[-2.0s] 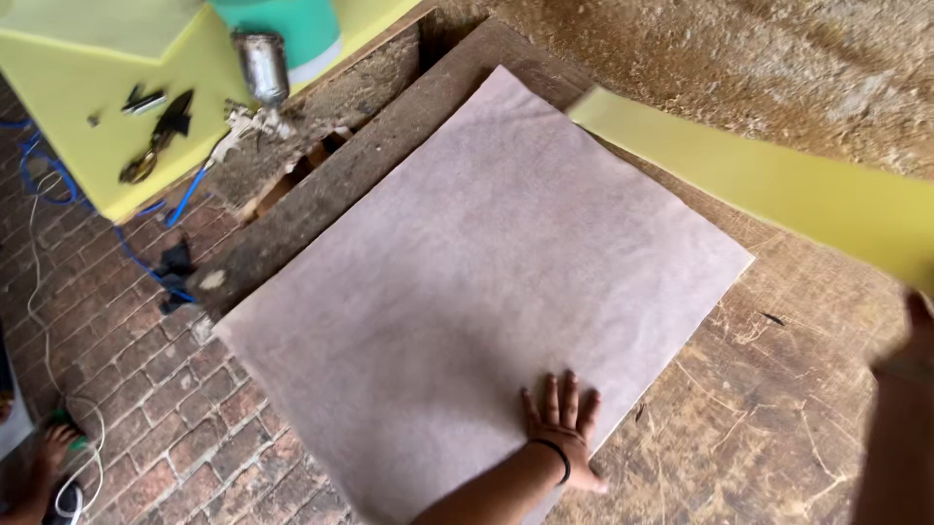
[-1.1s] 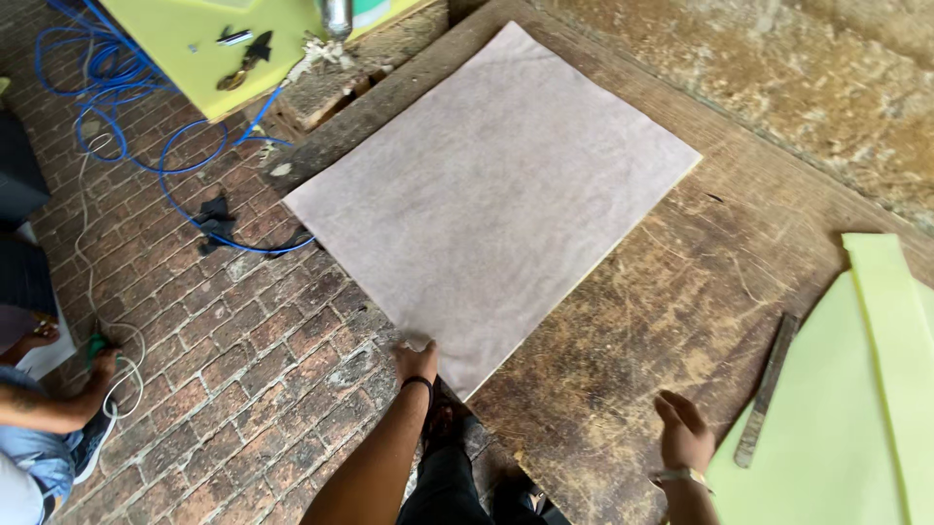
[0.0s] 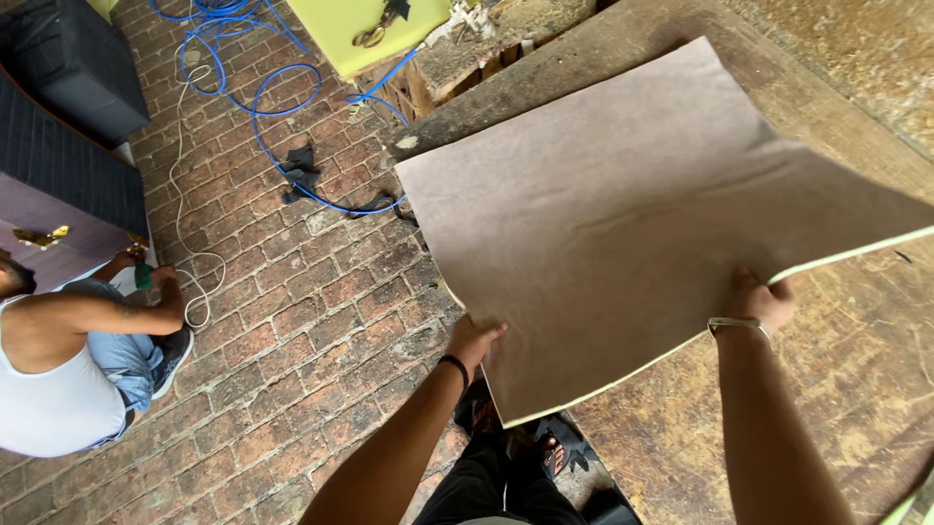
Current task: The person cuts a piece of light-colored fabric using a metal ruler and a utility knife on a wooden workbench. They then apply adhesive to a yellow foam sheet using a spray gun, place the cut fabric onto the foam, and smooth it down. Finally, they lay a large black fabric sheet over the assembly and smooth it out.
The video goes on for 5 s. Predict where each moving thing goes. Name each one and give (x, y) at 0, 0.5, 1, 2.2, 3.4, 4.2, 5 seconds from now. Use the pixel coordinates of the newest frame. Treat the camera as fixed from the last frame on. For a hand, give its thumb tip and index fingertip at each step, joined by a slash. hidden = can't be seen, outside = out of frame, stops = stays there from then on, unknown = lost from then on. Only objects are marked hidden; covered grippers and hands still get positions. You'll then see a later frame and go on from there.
light pinkish fabric with dark grey reverse: (628, 219) (790, 280) (698, 285) (668, 294) (762, 338) (761, 328) (766, 352)
rectangular yellow foam sheet: (642, 357) (703, 419) (631, 87) (611, 200) stops
left hand: (507, 320)/(500, 316) (548, 242)/(544, 233) (523, 185)/(520, 179) (490, 188)/(488, 183) (673, 379)/(676, 377) (688, 380)/(669, 370) (617, 347)/(616, 312)
right hand: (746, 269)/(761, 250) (828, 421)/(827, 421) (612, 370)/(609, 372) (595, 451)/(582, 458) (756, 278)/(758, 283) (854, 277)/(862, 281) (681, 323)/(713, 284)

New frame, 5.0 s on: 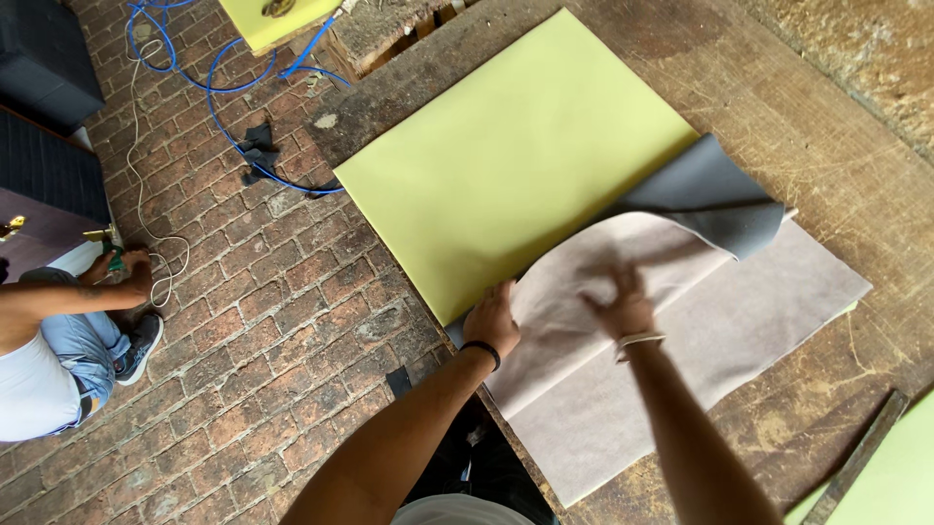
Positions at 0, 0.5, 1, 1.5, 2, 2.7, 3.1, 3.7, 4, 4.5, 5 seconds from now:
light pinkish fabric with dark grey reverse: (664, 321) (671, 309) (657, 301) stops
metal adhesive spray gun: outside outside outside outside outside outside (551, 89) (718, 154) (761, 132) (698, 31) (604, 28)
blue air hose: (219, 124) (219, 124) (219, 124) (219, 124) (219, 124) (206, 121) (253, 189) (363, 232) (379, 230) (332, 209) (278, 216)
left hand: (506, 318)/(508, 281) (446, 294)/(457, 274) (367, 222)/(376, 202) (353, 162)/(359, 149) (319, 120)/(324, 117) (346, 196)/(354, 204) (336, 280)/(318, 283) (422, 301)/(422, 303) (445, 289)/(446, 289) (435, 280)/(436, 278) (406, 285)/(402, 281)
right hand: (572, 292)/(609, 249) (554, 322)/(593, 262) (450, 270)/(476, 265) (396, 133)/(411, 131) outside (401, 48)/(415, 42) (534, 144)/(542, 138) (678, 194)/(681, 198) (714, 170)/(718, 175) (660, 81)/(664, 86) (577, 82)/(581, 87)

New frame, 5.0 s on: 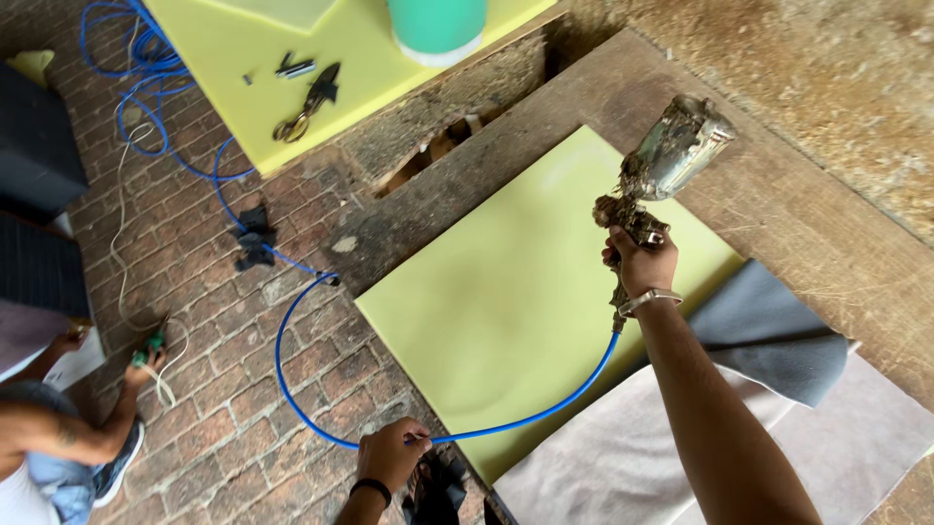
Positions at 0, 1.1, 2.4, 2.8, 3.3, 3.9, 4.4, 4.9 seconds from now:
metal adhesive spray gun: (651, 190) (540, 418) (720, 267) (575, 319) (661, 363) (769, 324) (823, 334) (577, 316)
blue air hose: (286, 386) (313, 428) (313, 382) (320, 393) (347, 401) (361, 380) (374, 384) (320, 366)
left hand: (429, 442)/(423, 434) outside/(419, 516) (445, 463)/(440, 447) (408, 501)/(412, 473) (430, 523)/(435, 499) (453, 480)/(452, 459) (471, 479)/(470, 462) (408, 477)/(414, 453)
right hand: (614, 226)/(618, 230) (548, 472)/(549, 438) (674, 300)/(682, 291) (558, 376)/(563, 348) (633, 415)/(636, 394) (711, 367)/(725, 353) (752, 365)/(772, 351) (572, 370)/(573, 357)

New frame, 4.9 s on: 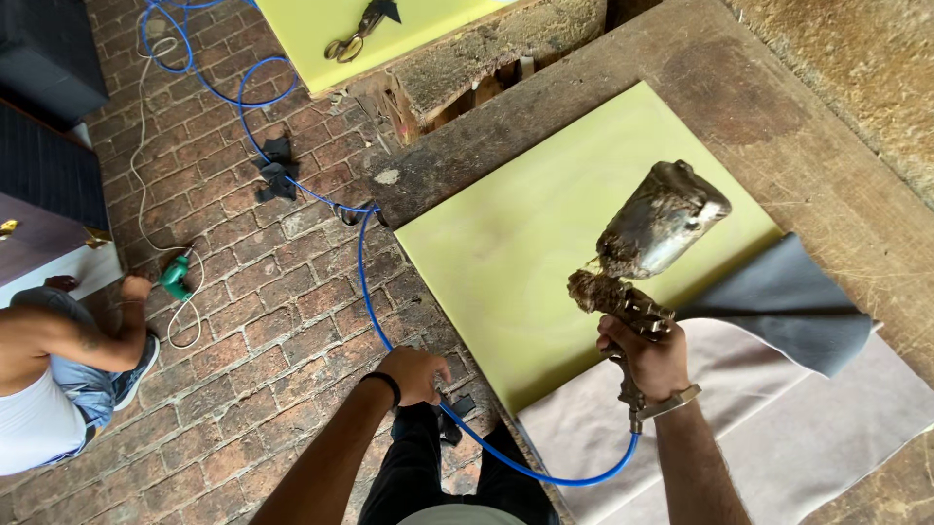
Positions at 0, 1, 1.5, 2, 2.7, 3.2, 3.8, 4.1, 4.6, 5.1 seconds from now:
light pinkish fabric with dark grey reverse: (744, 386) (744, 386) (744, 386) (744, 386) (744, 386) (744, 386) (744, 386) (744, 386) (753, 442) (725, 437)
metal adhesive spray gun: (635, 262) (585, 218) (486, 13) (485, 13) (478, 20) stops
blue air hose: (365, 292) (307, 178) (305, 111) (238, 138) stops
left hand: (437, 404)/(442, 384) (352, 268)/(356, 258) (317, 240)/(317, 238) (333, 213)/(332, 216) (362, 175)/(366, 176) (370, 208)/(376, 206) (454, 346)/(458, 342) (530, 380)/(529, 369) (580, 416)/(583, 402) (544, 379)/(546, 371)
right hand: (612, 318)/(614, 307) (575, 254)/(591, 252) (458, 60)/(496, 63) (460, 62)/(501, 60) (453, 99)/(475, 87) (482, 183)/(489, 173) (588, 375)/(596, 369) (677, 391)/(684, 378) (761, 346)/(771, 330) (810, 335)/(818, 330)

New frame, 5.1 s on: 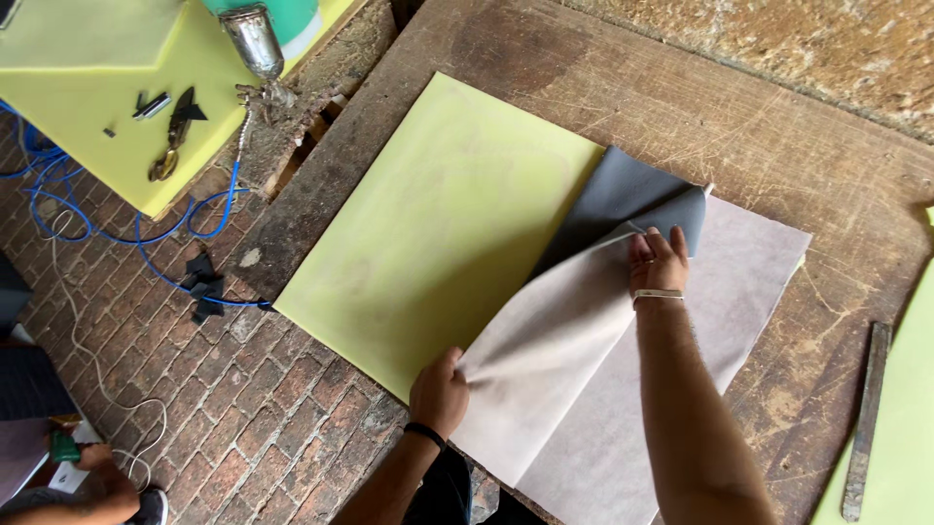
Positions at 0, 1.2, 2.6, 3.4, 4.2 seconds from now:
light pinkish fabric with dark grey reverse: (620, 350) (479, 302) (505, 284) (548, 265) (569, 263)
left hand: (456, 371)/(459, 363) (293, 282)/(286, 278) (394, 265)/(391, 229) (481, 205)/(483, 151) (492, 128)/(481, 89)
right hand: (657, 222)/(670, 214) (510, 56)/(475, 54) (470, 154)/(477, 144) (398, 160)/(450, 142) (499, 198)/(532, 170)

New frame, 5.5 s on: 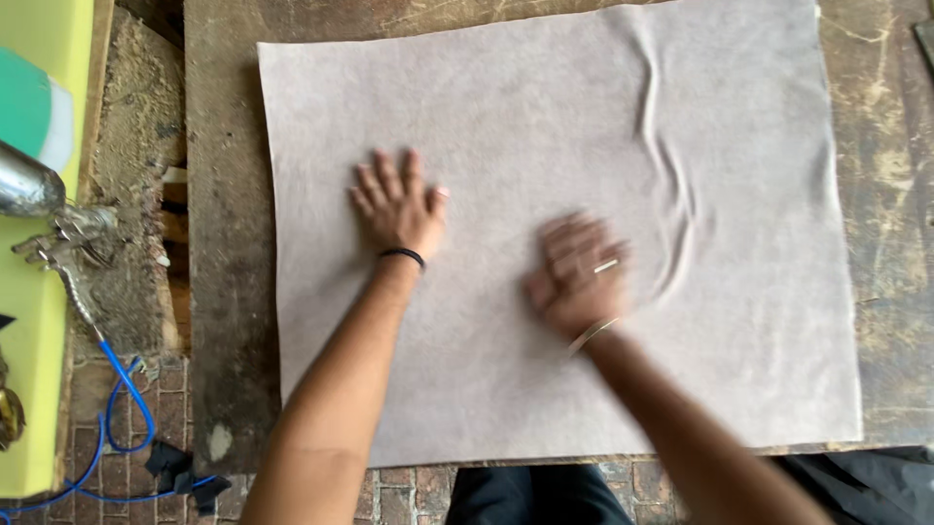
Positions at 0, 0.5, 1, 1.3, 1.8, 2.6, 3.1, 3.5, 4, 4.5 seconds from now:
light pinkish fabric with dark grey reverse: (555, 233) (555, 233) (555, 233) (555, 233) (555, 233) (555, 233) (546, 203) (529, 195) (432, 229) (462, 225)
left hand: (445, 189)/(411, 151) (414, 371)/(378, 327) (460, 370)/(427, 321) (426, 234)/(407, 186) (364, 92)/(322, 43) (425, 252)/(393, 209) (451, 395)/(428, 351) (438, 417)/(423, 369) (330, 326)/(352, 328) (122, 256)/(76, 253)
right hand: (525, 279)/(550, 229) (609, 376)/(656, 323) (538, 359)/(565, 301) (471, 254)/(496, 197) (490, 96)/(525, 43) (554, 310)/(577, 257) (763, 312)/(825, 297) (700, 294)/(708, 271) (324, 385)/(318, 367) (366, 347)/(371, 301)

